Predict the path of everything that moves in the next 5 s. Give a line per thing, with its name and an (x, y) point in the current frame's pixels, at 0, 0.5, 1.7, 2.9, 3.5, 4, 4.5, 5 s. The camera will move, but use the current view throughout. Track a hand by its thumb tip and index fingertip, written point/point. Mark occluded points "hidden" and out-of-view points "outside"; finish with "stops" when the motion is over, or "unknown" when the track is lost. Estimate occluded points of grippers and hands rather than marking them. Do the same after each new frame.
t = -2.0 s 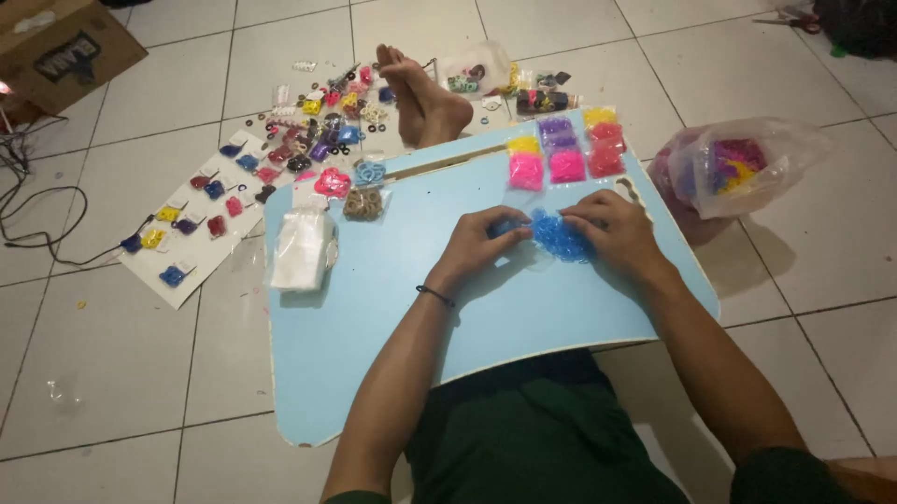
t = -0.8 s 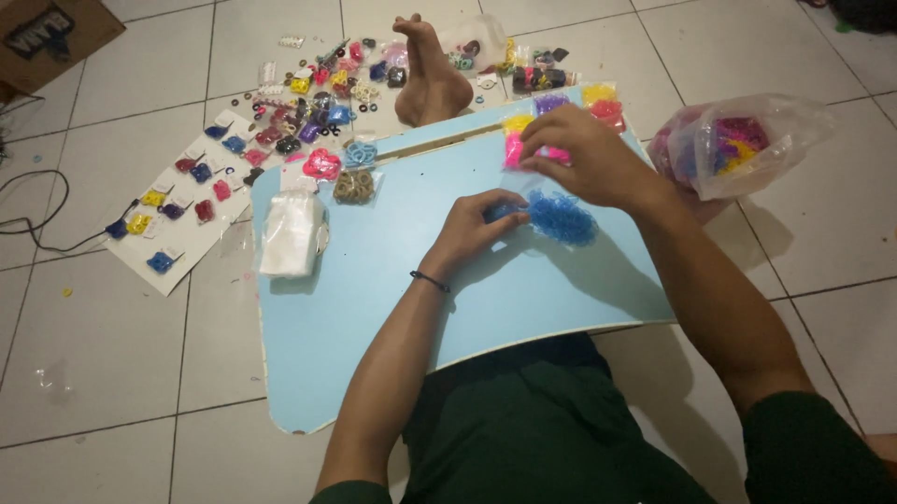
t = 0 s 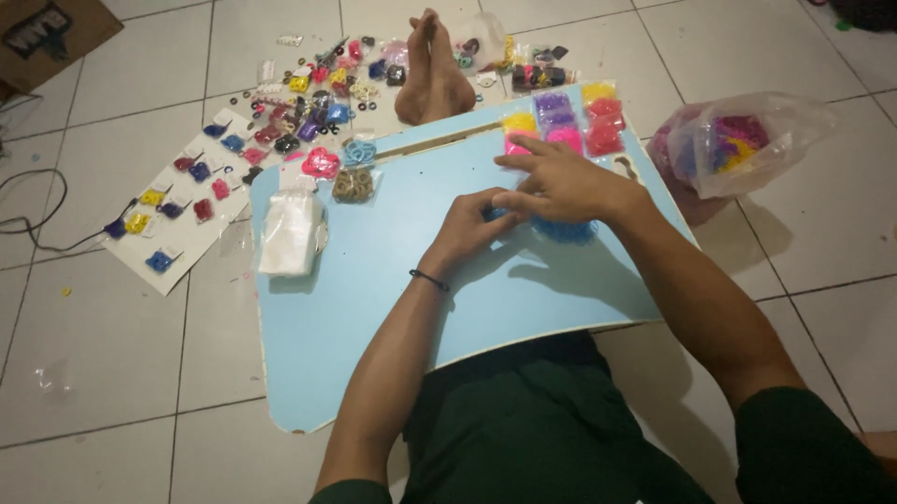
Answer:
right hand: (502, 200)/(526, 212) (510, 218)/(518, 210) (511, 216)/(519, 206) (576, 141)/(583, 172) (575, 142)/(588, 173) (576, 143)/(585, 176) (570, 151)/(579, 175) (559, 205)/(553, 199)

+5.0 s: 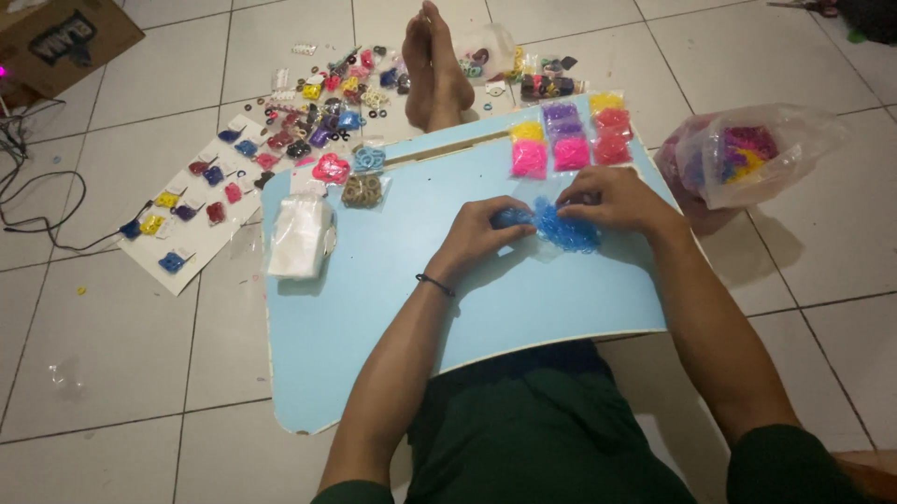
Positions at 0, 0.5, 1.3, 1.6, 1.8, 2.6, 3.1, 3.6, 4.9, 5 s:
right hand: (565, 211)/(559, 205) (568, 187)/(564, 180) (544, 175)/(536, 164) (545, 172)/(534, 161) (543, 169)/(545, 165) (518, 211)/(539, 214) (569, 165)/(568, 158) (572, 215)/(563, 210) (524, 196)/(546, 210) (518, 192)/(544, 211)

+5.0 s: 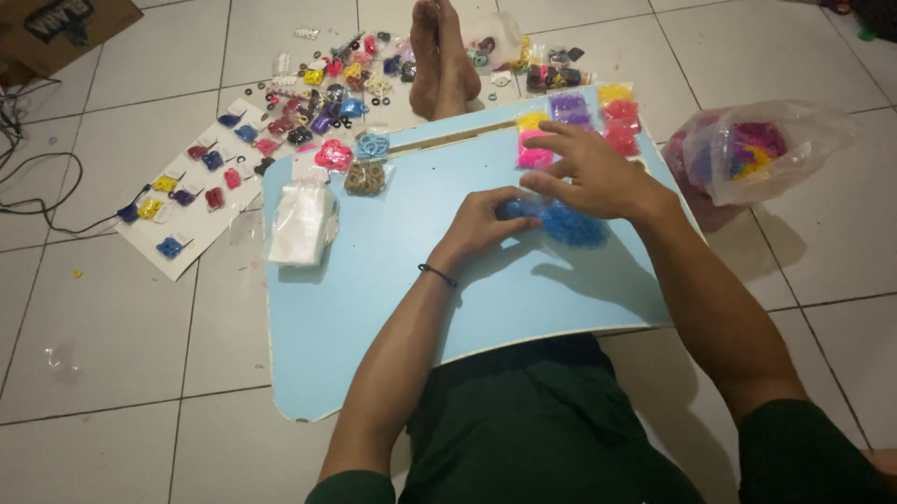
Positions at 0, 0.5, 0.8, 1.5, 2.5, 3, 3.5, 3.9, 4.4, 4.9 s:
left hand: (536, 229)/(533, 208) (537, 227)/(530, 212) (540, 226)/(535, 212) (537, 217)/(540, 204) (531, 208)/(536, 195) (530, 198)/(534, 186) (528, 198)/(532, 189) (526, 206)/(533, 195) stops
right hand: (526, 181)/(552, 201) (523, 194)/(532, 201) (522, 198)/(531, 204) (536, 174)/(541, 183) (586, 127)/(580, 137) (574, 207)/(573, 204) (582, 196)/(572, 180) (555, 141)/(557, 120) (542, 146)/(540, 133) (515, 165)/(517, 178)

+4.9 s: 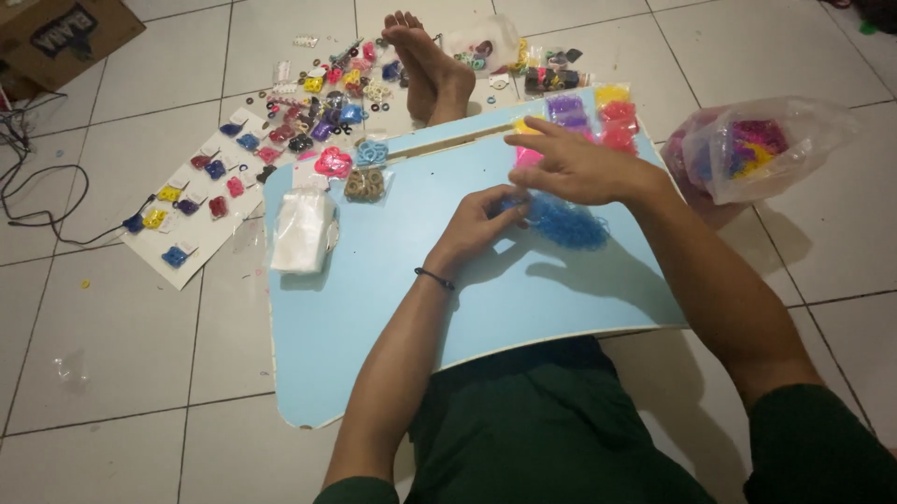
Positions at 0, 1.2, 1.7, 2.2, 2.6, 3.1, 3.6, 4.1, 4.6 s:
right hand: (511, 169)/(514, 182) (561, 198)/(554, 194) (564, 200)/(555, 196) (572, 193)/(555, 191) (566, 188)/(554, 180) (565, 143)/(558, 138) (547, 158)/(547, 152) (529, 181)/(542, 196) (524, 170)/(546, 194)

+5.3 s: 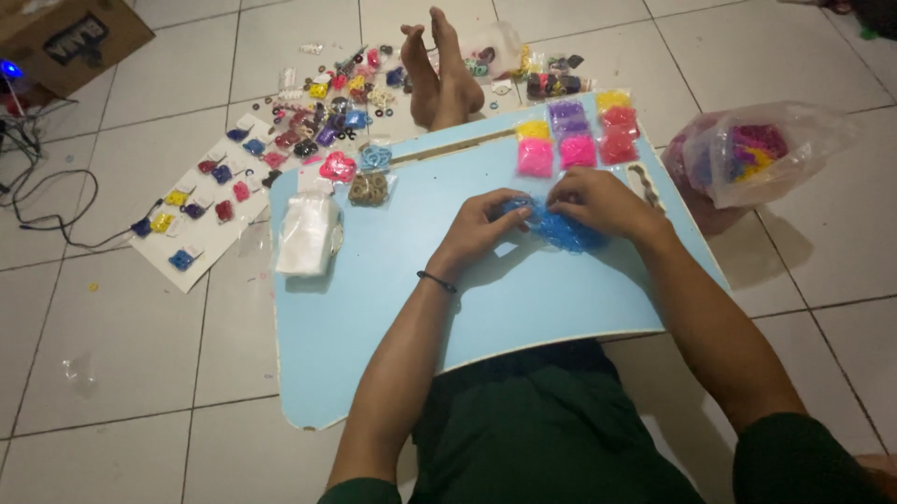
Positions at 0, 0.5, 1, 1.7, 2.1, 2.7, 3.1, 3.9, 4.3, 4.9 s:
right hand: (553, 213)/(552, 204) (561, 202)/(560, 193) (573, 165)/(572, 154) (559, 144)/(557, 153) (548, 222)/(547, 211) (569, 207)/(561, 203) (568, 213)/(563, 206) (566, 213)/(560, 204) stops

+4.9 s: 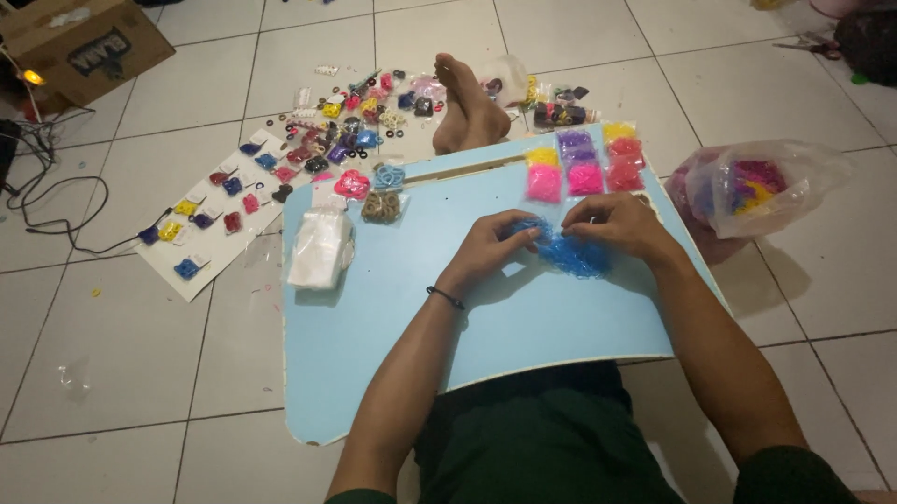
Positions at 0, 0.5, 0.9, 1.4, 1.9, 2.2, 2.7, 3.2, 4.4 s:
right hand: (574, 232)/(566, 223) (563, 193)/(560, 189) (549, 209)/(549, 212) (537, 228)/(536, 231) (546, 223)/(548, 224) (551, 216)/(554, 214) (571, 258)/(565, 240) (574, 243)/(569, 236) (546, 197)/(546, 213)

